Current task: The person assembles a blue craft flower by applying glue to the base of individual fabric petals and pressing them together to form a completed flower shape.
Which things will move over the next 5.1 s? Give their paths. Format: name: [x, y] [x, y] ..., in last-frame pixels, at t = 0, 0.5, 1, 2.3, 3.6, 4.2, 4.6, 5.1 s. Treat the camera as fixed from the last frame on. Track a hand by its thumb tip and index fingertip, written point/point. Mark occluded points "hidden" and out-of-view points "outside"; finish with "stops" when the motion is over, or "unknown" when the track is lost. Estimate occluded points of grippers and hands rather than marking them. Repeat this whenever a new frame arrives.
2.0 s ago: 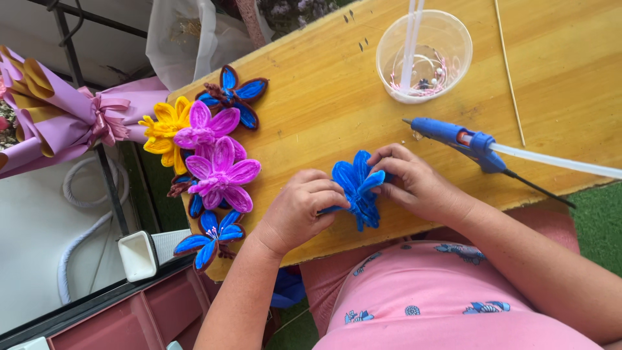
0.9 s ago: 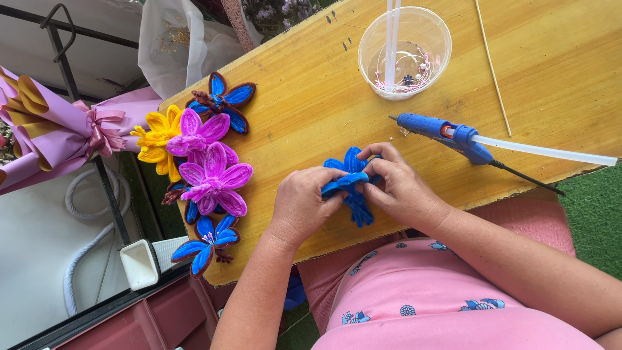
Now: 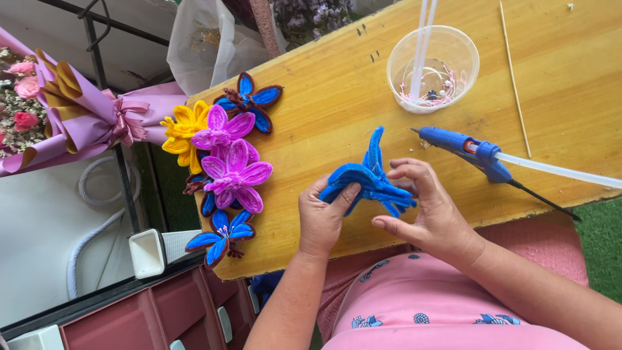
solid blue pipe-cleaner flower: [372, 182] [378, 185] [379, 191] [385, 201] [386, 206] [382, 209] stops
left hand: [361, 185]/[355, 179] [369, 194]/[361, 182] [376, 199]/[368, 188] [378, 206]/[371, 197] [380, 207]/[372, 202] [381, 211]/[372, 205] [380, 213]/[372, 209] [379, 224]/[364, 200]
right hand: [377, 219]/[393, 174] [387, 201]/[393, 184] [392, 206]/[396, 190] [393, 219]/[397, 187] [391, 223]/[392, 197] [389, 225]/[385, 210] [389, 229]/[387, 212] [395, 226]/[389, 222]

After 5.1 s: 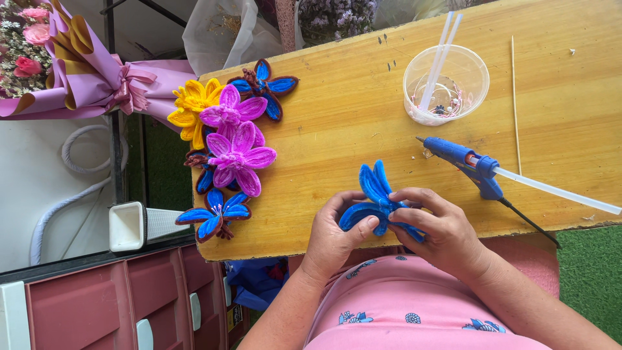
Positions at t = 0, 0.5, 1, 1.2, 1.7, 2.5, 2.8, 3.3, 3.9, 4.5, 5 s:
solid blue pipe-cleaner flower: [381, 208] [379, 205] [381, 209] [387, 207] [393, 206] [388, 213] [387, 217] [380, 221] stops
left hand: [377, 220]/[364, 197] [374, 208]/[371, 205] [149, 228]/[171, 232] [237, 234]/[231, 206] [317, 265]/[304, 286] [345, 254]/[332, 217] [370, 228]/[363, 204] [363, 226]/[359, 208] [371, 232]/[367, 209] [374, 229]/[376, 220] [373, 228]/[375, 217]
right hand: [392, 224]/[388, 219] [387, 226]/[382, 225] [392, 224]/[394, 217] [395, 222]/[402, 208] [402, 222]/[412, 205] [397, 232]/[407, 212] [393, 234]/[402, 215] [388, 238]/[392, 223] [388, 233]/[388, 207] [389, 237]/[391, 227] [389, 236]/[401, 217]

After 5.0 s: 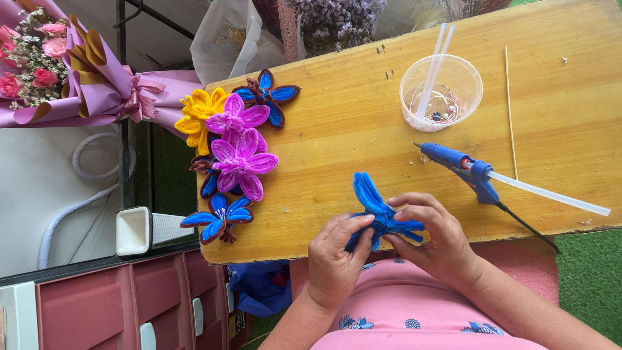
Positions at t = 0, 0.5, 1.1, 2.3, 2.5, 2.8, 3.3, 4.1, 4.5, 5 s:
solid blue pipe-cleaner flower: [379, 218] [380, 218] [376, 219] [374, 227] [373, 229] [370, 227] [369, 229] [366, 229] [359, 222] [371, 230]
left hand: [370, 229]/[372, 218] [371, 228]/[372, 218] [364, 239]/[368, 213] [366, 239]/[368, 226] [367, 240]/[368, 214] [368, 240]/[373, 219] [365, 236]/[364, 220] [354, 238]/[350, 219] [352, 231]/[346, 213] [360, 234]/[355, 215]
right hand: [386, 237]/[397, 218] [386, 239]/[391, 223] [391, 233]/[390, 218] [384, 245]/[390, 215] [383, 245]/[381, 217] [381, 243]/[377, 226] [382, 248]/[385, 216] [390, 253]/[394, 200] [397, 246]/[399, 209] [393, 232]/[386, 225]

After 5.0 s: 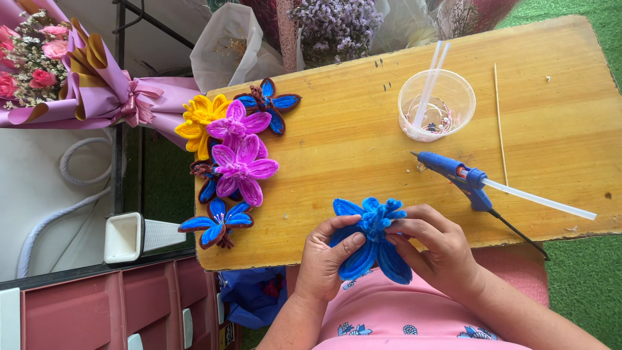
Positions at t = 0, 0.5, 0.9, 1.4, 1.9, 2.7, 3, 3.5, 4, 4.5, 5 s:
solid blue pipe-cleaner flower: [373, 234] [381, 238] [381, 236] [363, 224] [336, 195] [366, 217] [370, 223] [376, 227] [377, 230] [374, 230] [374, 241]
left hand: [362, 239]/[356, 220] [371, 241]/[367, 224] [372, 242]/[367, 222] [356, 227]/[349, 209] [333, 208]/[328, 193] [360, 233]/[361, 222] [361, 241]/[364, 231] [376, 248]/[379, 238] [375, 251]/[378, 242] [369, 247]/[372, 237] [367, 253]/[366, 238]
right hand: [396, 236]/[389, 229] [411, 239]/[408, 237] [410, 235]/[408, 236] [459, 226]/[452, 224] [536, 276]/[530, 268] [471, 303]/[469, 299] [423, 304]/[434, 294] [386, 263]/[382, 231] [383, 252]/[384, 236] [379, 252]/[381, 238] [418, 221]/[411, 218]

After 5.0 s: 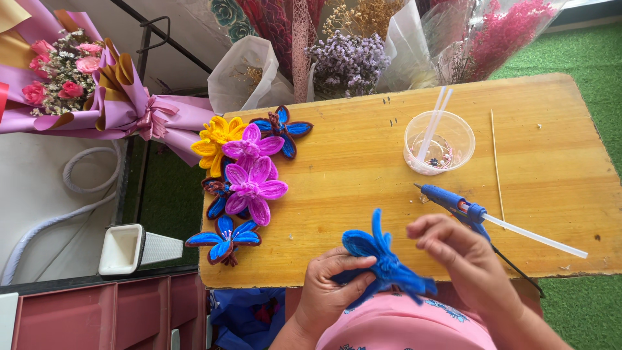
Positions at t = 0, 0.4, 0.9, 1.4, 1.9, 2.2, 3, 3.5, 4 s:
solid blue pipe-cleaner flower: [382, 264] [385, 286] [380, 286] [364, 260] [366, 257] [376, 263] [381, 263] [382, 262] [382, 257]
left hand: [375, 276]/[375, 262] [372, 300]/[374, 283] [367, 300]/[368, 285] [353, 274]/[350, 253] [358, 267]/[357, 246] [371, 273]/[371, 251] [378, 283]/[380, 256] [377, 280]/[381, 253] [375, 272]/[362, 228]
right hand: [425, 248]/[418, 244] [395, 260]/[384, 223] [381, 259]/[378, 239] [410, 233]/[403, 205] [379, 282]/[374, 233] [381, 286]/[374, 248] [387, 284]/[385, 256] [387, 282]/[387, 256] [388, 275]/[390, 251]

